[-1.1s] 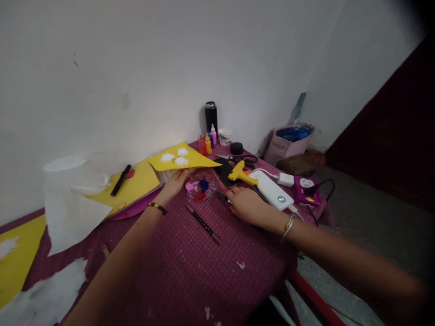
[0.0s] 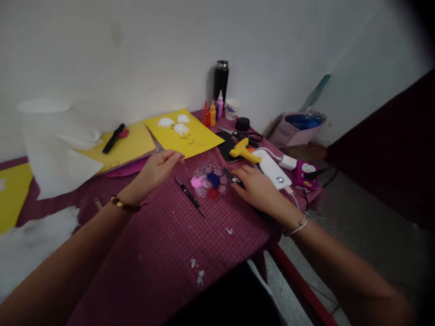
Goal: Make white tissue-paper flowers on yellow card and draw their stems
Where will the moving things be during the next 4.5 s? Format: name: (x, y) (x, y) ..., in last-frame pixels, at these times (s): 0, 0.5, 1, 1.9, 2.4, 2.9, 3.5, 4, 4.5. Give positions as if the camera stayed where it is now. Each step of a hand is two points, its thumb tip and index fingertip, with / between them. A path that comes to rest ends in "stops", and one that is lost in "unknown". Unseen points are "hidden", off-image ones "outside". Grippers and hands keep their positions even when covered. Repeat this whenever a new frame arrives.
slim black pen: (190, 197) (190, 197) (155, 201) (124, 222) stops
small white tissue square: hidden hidden hidden (141, 229) (142, 232) (165, 253) (164, 250) (156, 225) (154, 225)
left hand: (180, 157)/(184, 163) (140, 272)/(147, 248) (56, 253)/(55, 258) (137, 227)/(133, 230) (137, 232)/(141, 218) (147, 234)/(144, 222) (146, 233)/(147, 230) (163, 241)/(162, 232) (158, 235)/(151, 240)
right hand: (232, 185)/(230, 179) (193, 220)/(191, 220) (170, 216)/(168, 218) (143, 220)/(141, 216) (147, 225)/(137, 221) (153, 221)/(146, 221) (170, 242)/(167, 247) (157, 225)/(161, 222) (155, 224)/(160, 223)

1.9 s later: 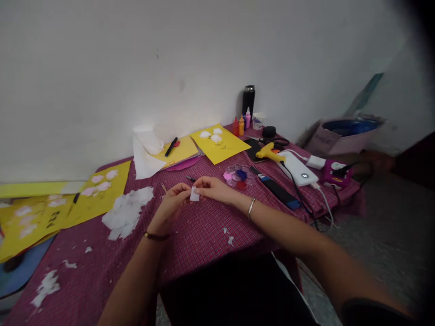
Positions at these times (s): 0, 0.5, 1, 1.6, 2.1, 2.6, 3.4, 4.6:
small white tissue square: (194, 194) (195, 196) (207, 214) (205, 215) (202, 195) (201, 194) hidden (176, 198)
left hand: (193, 192)/(189, 194) (192, 196)/(193, 189) (197, 199)/(195, 192) (195, 200)/(195, 199) (206, 208)/(205, 204) (203, 202)/(198, 206) (134, 198)/(130, 202) (177, 200)/(178, 203)
right hand: (195, 190)/(193, 188) (197, 194)/(192, 190) (200, 194)/(195, 193) (209, 212)/(207, 215) (203, 196)/(204, 195) (201, 195)/(204, 195) (199, 205)/(200, 203) (184, 191)/(184, 193)

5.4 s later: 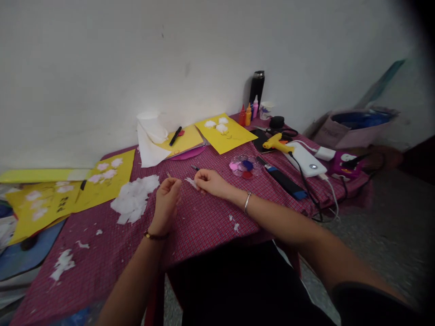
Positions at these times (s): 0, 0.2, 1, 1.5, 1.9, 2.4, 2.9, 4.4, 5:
left hand: (182, 181)/(179, 185) (183, 180)/(187, 189) (184, 179)/(190, 190) (142, 178)/(132, 187) (113, 177)/(109, 186) (147, 190)/(151, 186) (140, 190)/(145, 183) (126, 213)/(126, 214) (152, 205)/(160, 203)
right hand: (195, 182)/(197, 184) (194, 182)/(197, 184) (193, 183)/(197, 184) (193, 187)/(195, 187) (194, 189)/(195, 190) (195, 191)/(194, 192) (194, 192)/(194, 192) (195, 193)/(194, 194) (196, 194)/(194, 196)

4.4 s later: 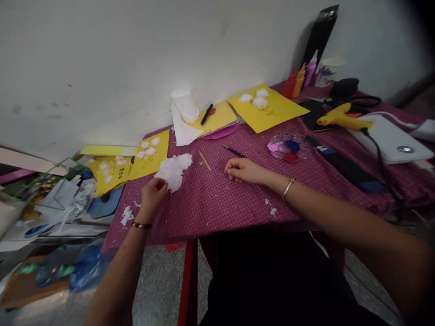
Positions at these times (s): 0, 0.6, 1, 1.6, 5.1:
left hand: (166, 184)/(166, 185) (187, 180)/(194, 179) (218, 166)/(224, 164) (222, 168)/(219, 178) unknown
right hand: (229, 172)/(228, 173) (229, 173)/(227, 175) (228, 169)/(227, 170) (223, 179)/(228, 178) (242, 154)/(236, 150)

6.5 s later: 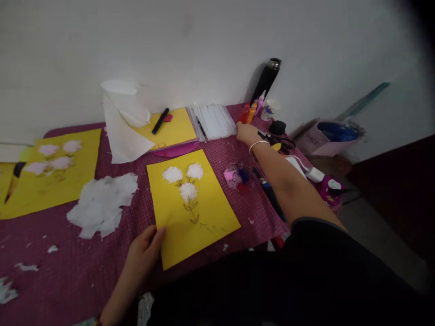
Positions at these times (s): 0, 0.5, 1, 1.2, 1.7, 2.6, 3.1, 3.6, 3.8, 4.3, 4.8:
yellow card with three white tissue flowers: (190, 204) (191, 195) (184, 202) (187, 192) (186, 194) (196, 185) stops
red pencil: hidden (244, 139) (220, 193) (221, 191) (232, 197) (237, 206) (227, 193) (222, 201) (225, 203) (236, 201) (252, 195)
left hand: (169, 227)/(165, 237) (171, 199)/(172, 192) (161, 213)/(158, 219) (168, 199)/(167, 199) (165, 189)/(165, 192) (168, 177)/(161, 162) (200, 227)/(196, 200) (152, 257)/(162, 240) (158, 254)/(169, 239) (192, 239)/(192, 207) (190, 235)/(193, 214)
right hand: (241, 132)/(240, 128) (255, 152)/(250, 140) (239, 180)/(226, 186) (244, 182)/(230, 188) (235, 193)/(235, 195) (242, 200)/(231, 205) (230, 188)/(220, 190) (215, 197)/(208, 200) (214, 197)/(210, 202) (232, 193)/(217, 189) (246, 188)/(236, 188)

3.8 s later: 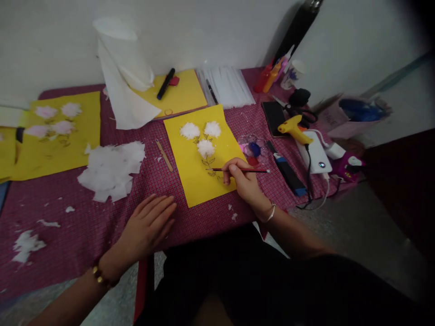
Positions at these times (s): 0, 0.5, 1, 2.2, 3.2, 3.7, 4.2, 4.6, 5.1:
yellow card with three white tissue flowers: (206, 155) (206, 155) (206, 155) (193, 160) stops
red pencil: (241, 170) (258, 164) (272, 162) (260, 162) (237, 160) stops
left hand: (171, 217)/(181, 204) (202, 206)/(202, 177) (200, 202)/(204, 183) (225, 192)/(224, 171) (236, 211)/(226, 181) (236, 211)/(226, 179) (235, 209)/(227, 180) stops
right hand: (229, 164)/(224, 170) (255, 156)/(236, 152) (266, 155)/(253, 155) (247, 158)/(242, 162) (224, 162)/(221, 163) stops

